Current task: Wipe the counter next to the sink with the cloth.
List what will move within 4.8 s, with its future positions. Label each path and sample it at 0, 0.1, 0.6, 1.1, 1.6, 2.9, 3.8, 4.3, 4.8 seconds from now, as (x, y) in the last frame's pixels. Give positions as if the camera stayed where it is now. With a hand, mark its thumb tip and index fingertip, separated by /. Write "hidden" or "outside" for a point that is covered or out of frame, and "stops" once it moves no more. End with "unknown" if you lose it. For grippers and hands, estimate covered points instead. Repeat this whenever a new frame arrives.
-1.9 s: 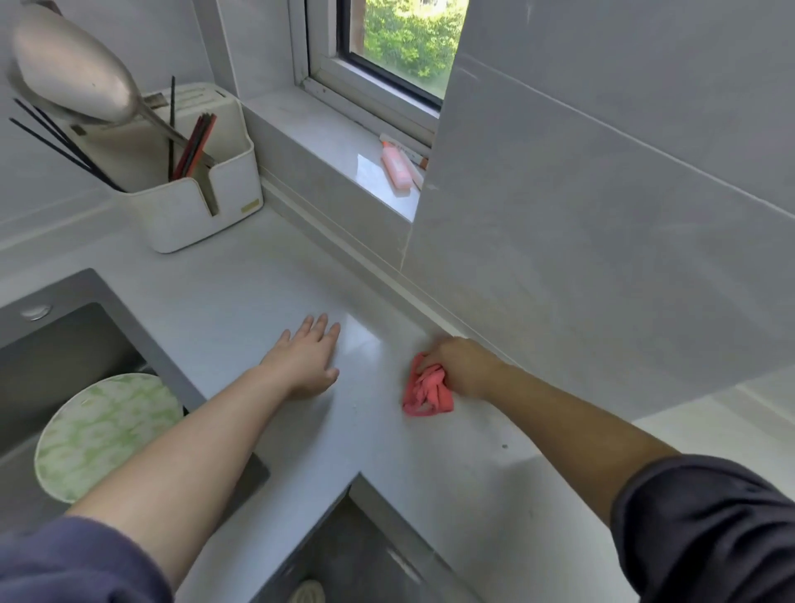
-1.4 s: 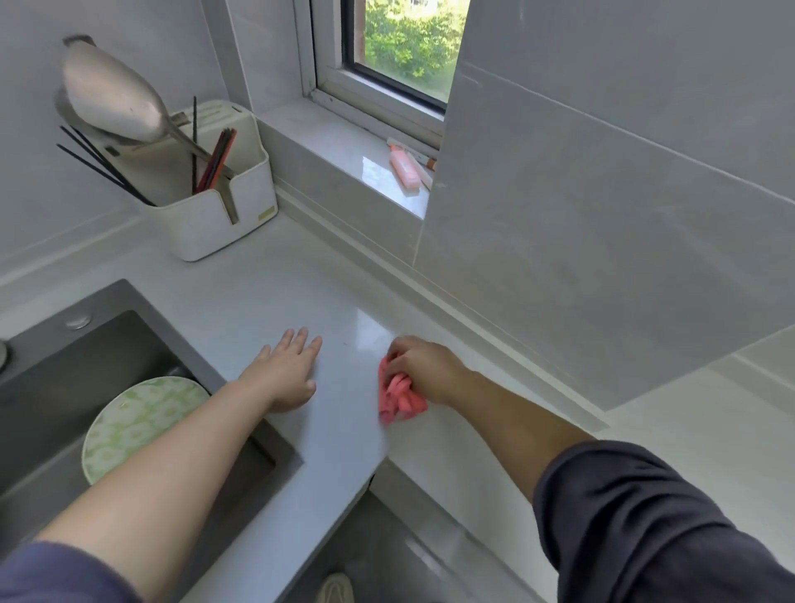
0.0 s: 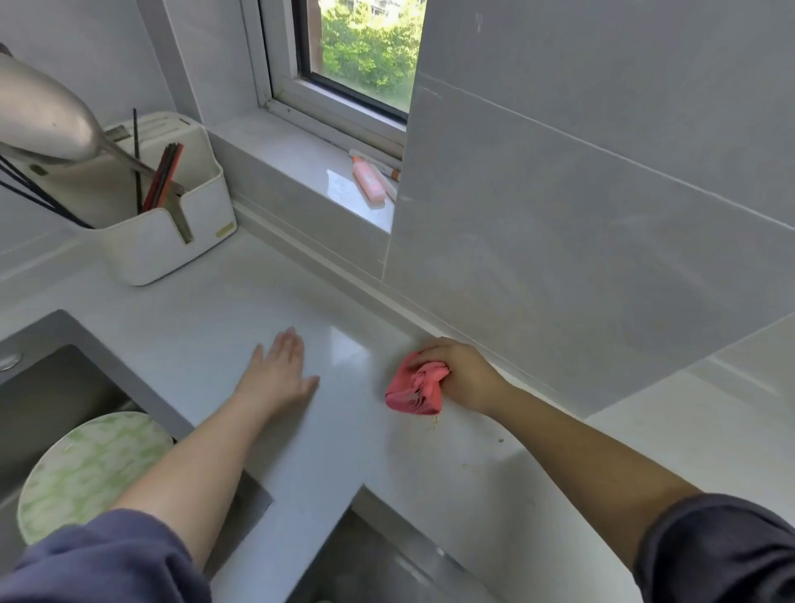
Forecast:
pink-red cleaning cloth: (416, 383) (423, 388) (500, 387) (527, 404) (529, 402) (429, 405) (346, 433) (415, 422) (401, 393)
left hand: (313, 372)/(295, 334) (352, 403)/(349, 361) (426, 426)/(452, 367) (458, 439)/(461, 393) (465, 441)/(479, 404) (277, 398)/(284, 348) (254, 388)/(261, 342) (285, 389)/(290, 348) (321, 382)/(330, 342)
right hand: (436, 375)/(411, 366) (452, 380)/(422, 378) (490, 392)/(485, 379) (516, 406)/(520, 393) (519, 403)/(520, 394) (426, 386)/(417, 387) (350, 431)/(335, 426) (409, 429)/(401, 428) (409, 392)/(395, 386)

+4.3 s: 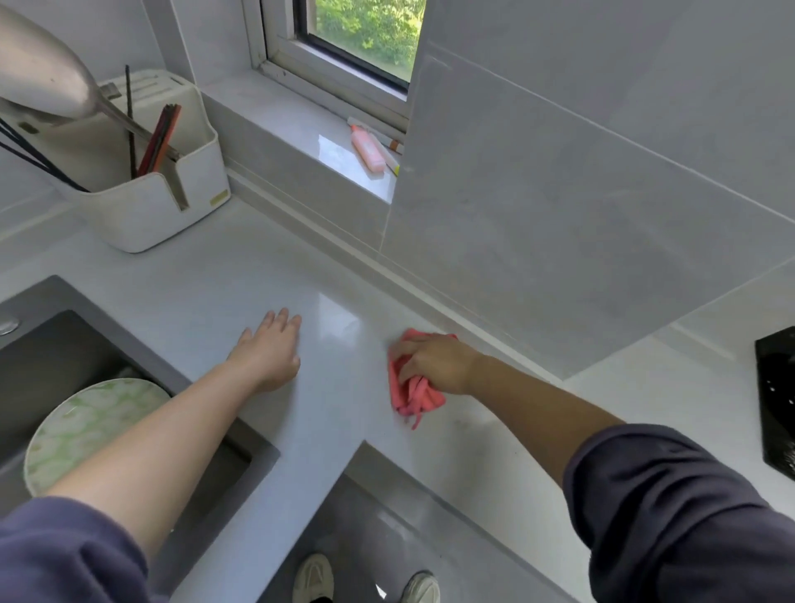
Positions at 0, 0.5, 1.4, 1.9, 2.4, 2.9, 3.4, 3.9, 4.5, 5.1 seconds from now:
pink-red cleaning cloth: (414, 379) (401, 354) (458, 399) (427, 408) (474, 411) (372, 351) (493, 418) (457, 382) (476, 421) (501, 441)
left hand: (291, 349)/(293, 310) (325, 343)/(332, 306) (372, 377)/(375, 336) (337, 389)/(338, 348) (377, 388)/(381, 348) (313, 375)/(319, 332) (380, 375)/(392, 338) (389, 381)/(401, 342) (400, 394)/(404, 353) (376, 408)/(383, 369)
right hand: (409, 385)/(401, 385) (408, 353)/(394, 348) (471, 386)/(443, 381) (427, 406)/(410, 402) (480, 409)/(463, 404) (376, 352)/(365, 347) (496, 405)/(480, 406) (475, 381)/(452, 369) (485, 410)/(464, 395) (506, 426)/(482, 428)

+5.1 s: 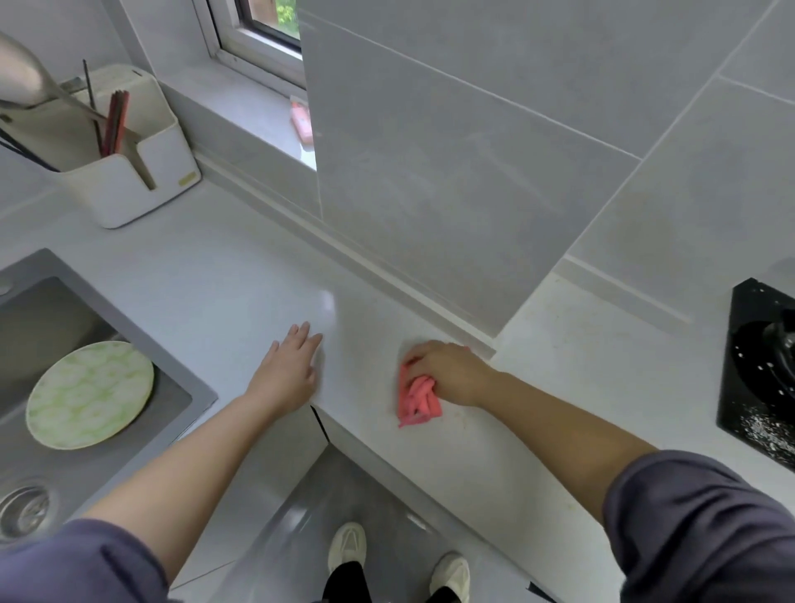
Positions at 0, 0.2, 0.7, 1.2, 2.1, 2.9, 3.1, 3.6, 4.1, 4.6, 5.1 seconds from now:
pink-red cleaning cloth: (417, 393) (347, 401) (440, 401) (441, 379) (413, 372) (347, 320) (393, 350) (513, 412) (398, 423) (451, 430) (454, 450)
left hand: (304, 361)/(315, 328) (294, 358)/(309, 325) (329, 360)/(343, 326) (348, 361)/(356, 327) (330, 359)/(336, 320) (284, 317)/(296, 287) (327, 329)/(339, 296) (425, 394)/(431, 357) (343, 403)/(353, 361) (335, 394)/(347, 355) (383, 387)/(398, 348)
right hand: (422, 379)/(402, 381) (354, 395)/(336, 390) (445, 395)/(427, 398) (447, 378)/(431, 369) (430, 357)/(407, 357) (347, 311)/(342, 308) (391, 349)/(382, 343) (523, 402)/(500, 400) (403, 413)/(384, 403) (452, 429)/(439, 428) (461, 457)/(449, 454)

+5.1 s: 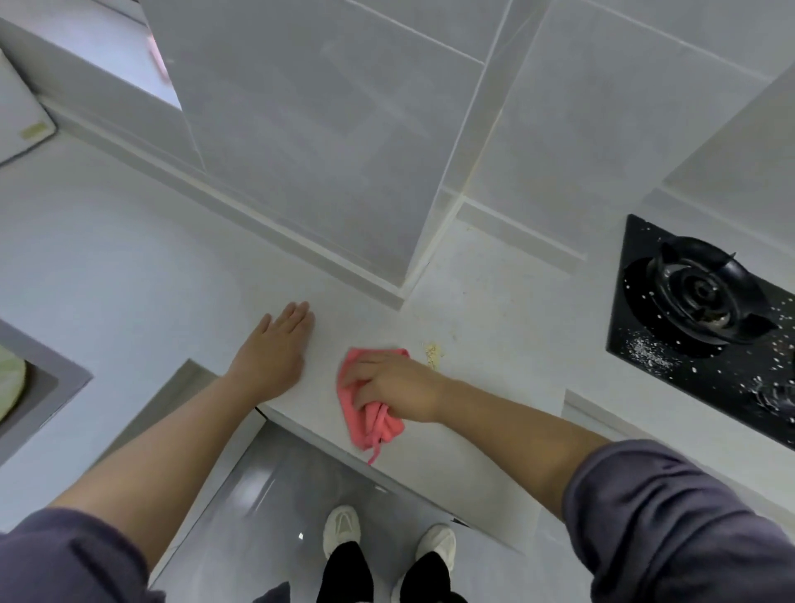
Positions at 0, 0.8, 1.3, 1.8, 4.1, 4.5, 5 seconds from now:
pink-red cleaning cloth: (366, 400) (373, 341) (472, 276) (489, 251) (439, 288) (441, 310) (482, 253)
left hand: (294, 348)/(308, 306) (308, 337)/(308, 301) (362, 317)/(339, 286) (391, 311)/(340, 282) stops
right hand: (373, 406)/(361, 405) (372, 328)/(358, 323) (500, 283)/(479, 275) (506, 262)/(503, 252) (448, 283)/(431, 279) (443, 306)/(433, 315) (499, 257)/(480, 244)

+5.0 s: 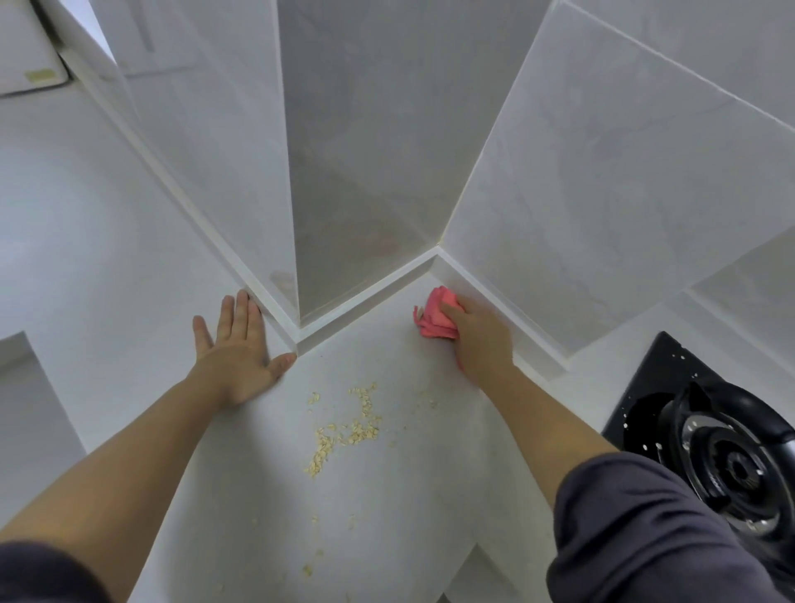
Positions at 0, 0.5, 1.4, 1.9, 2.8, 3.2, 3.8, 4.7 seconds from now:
pink-red cleaning cloth: (439, 316) (457, 317) (455, 395) (456, 403) (441, 377) (378, 336) (347, 363) (317, 455)
left hand: (294, 349)/(250, 300) (279, 351)/(248, 301) (298, 371)/(269, 327) (303, 365)/(270, 326) (293, 365)/(281, 327) (269, 368)/(285, 326) (242, 381)/(254, 333) (192, 408)/(220, 355)
right hand: (458, 327)/(441, 305) (479, 343)/(468, 303) (481, 411)/(452, 377) (483, 423)/(452, 387) (448, 391)/(441, 380) (398, 349)/(378, 332) (373, 363)/(344, 344) (338, 454)/(306, 448)

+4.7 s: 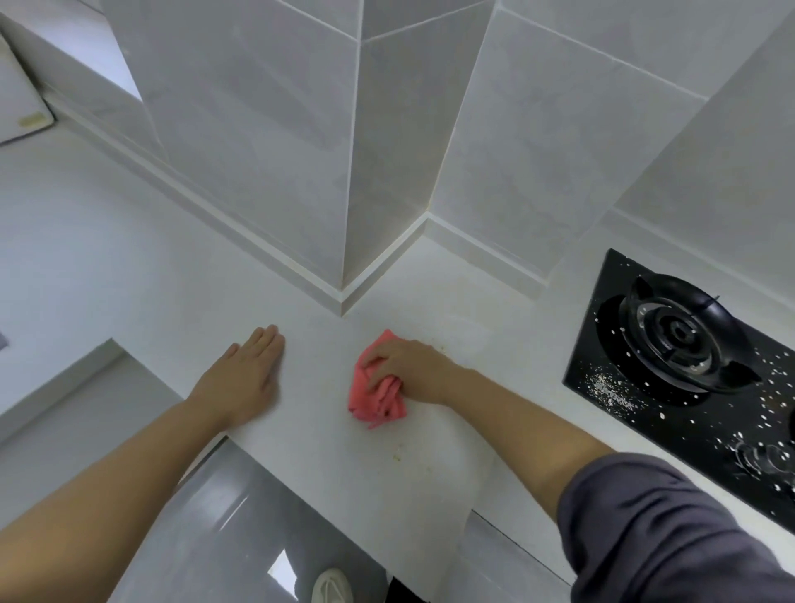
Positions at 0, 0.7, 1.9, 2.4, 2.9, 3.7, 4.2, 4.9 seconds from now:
pink-red cleaning cloth: (376, 383) (313, 389) (310, 430) (341, 466) (397, 398) (410, 467) (402, 412) (434, 355)
left hand: (267, 371)/(275, 327) (233, 370)/(240, 326) (212, 383)/(226, 333) (263, 399)/(282, 351) (297, 399)/(311, 354) (321, 399)/(336, 353) (325, 397)/(338, 352) (352, 377)/(361, 334)
right hand: (393, 378)/(367, 381) (330, 371)/(320, 365) (312, 432)/(300, 441) (350, 478)/(339, 486) (401, 407)/(387, 412) (431, 503)/(428, 499) (427, 420)/(423, 428) (450, 341)/(434, 346)

